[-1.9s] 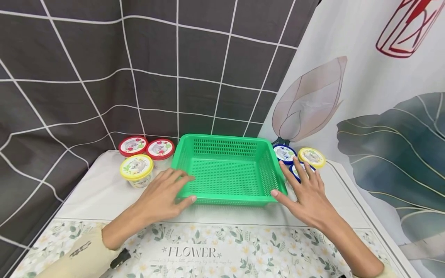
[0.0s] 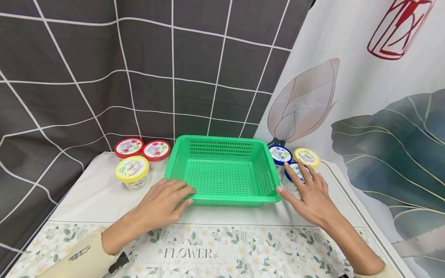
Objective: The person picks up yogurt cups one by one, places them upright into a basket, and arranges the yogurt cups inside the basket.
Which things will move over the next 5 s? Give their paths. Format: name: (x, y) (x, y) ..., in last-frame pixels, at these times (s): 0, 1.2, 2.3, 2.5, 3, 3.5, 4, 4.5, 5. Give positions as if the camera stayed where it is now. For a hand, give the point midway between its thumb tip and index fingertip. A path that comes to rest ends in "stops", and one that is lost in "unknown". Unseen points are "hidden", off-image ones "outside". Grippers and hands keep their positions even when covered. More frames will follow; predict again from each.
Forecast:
right hand: (286, 177) (290, 173) (292, 171) stops

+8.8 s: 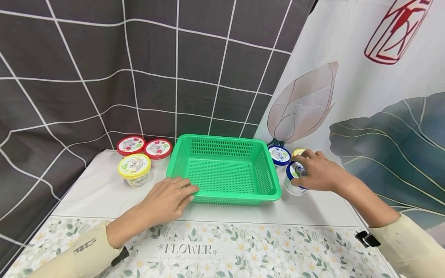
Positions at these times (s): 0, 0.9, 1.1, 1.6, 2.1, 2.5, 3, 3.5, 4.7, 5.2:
yogurt cup with blue lid: (296, 178) (295, 168) (295, 165) (292, 161) (285, 158) (277, 159) (269, 159) (264, 161) (253, 176) (251, 179)
right hand: (296, 171) (294, 161) (294, 157) (292, 155) (285, 152) (278, 153) (269, 154) (263, 157) (250, 172) (248, 176)

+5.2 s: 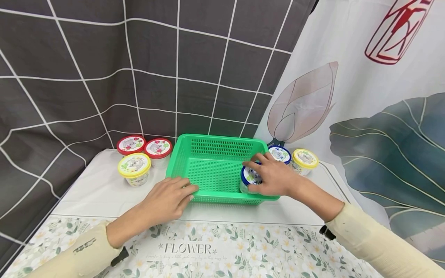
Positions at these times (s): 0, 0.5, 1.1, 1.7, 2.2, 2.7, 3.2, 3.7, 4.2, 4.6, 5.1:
right hand: (248, 175) (248, 177) (247, 180) (246, 181) (246, 181) (245, 181) (243, 179) (245, 175) (248, 172) (250, 170) (255, 168)

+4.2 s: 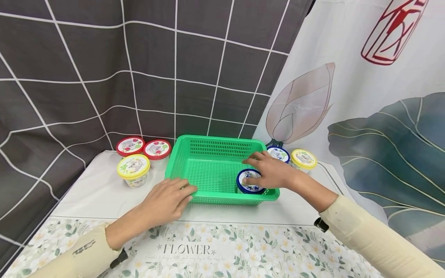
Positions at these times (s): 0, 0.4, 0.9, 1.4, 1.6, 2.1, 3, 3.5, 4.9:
right hand: (246, 172) (248, 170) (254, 168) (259, 167) (263, 165) (268, 163) (280, 160) (285, 160) (293, 159)

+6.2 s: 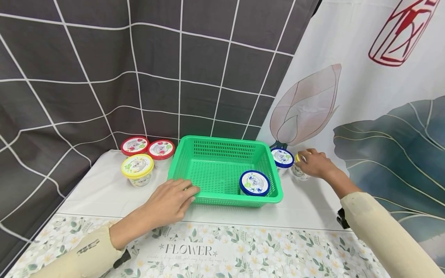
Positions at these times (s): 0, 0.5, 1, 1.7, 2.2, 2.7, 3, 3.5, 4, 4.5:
yogurt cup with yellow lid: (304, 166) (304, 166) (304, 166) (304, 165) (304, 165) (304, 165) (307, 165) (311, 162) (312, 157) (304, 152)
right hand: (302, 158) (302, 157) (302, 156) (301, 157) (301, 158) (301, 156) (303, 155) (309, 151) (312, 144) (304, 140)

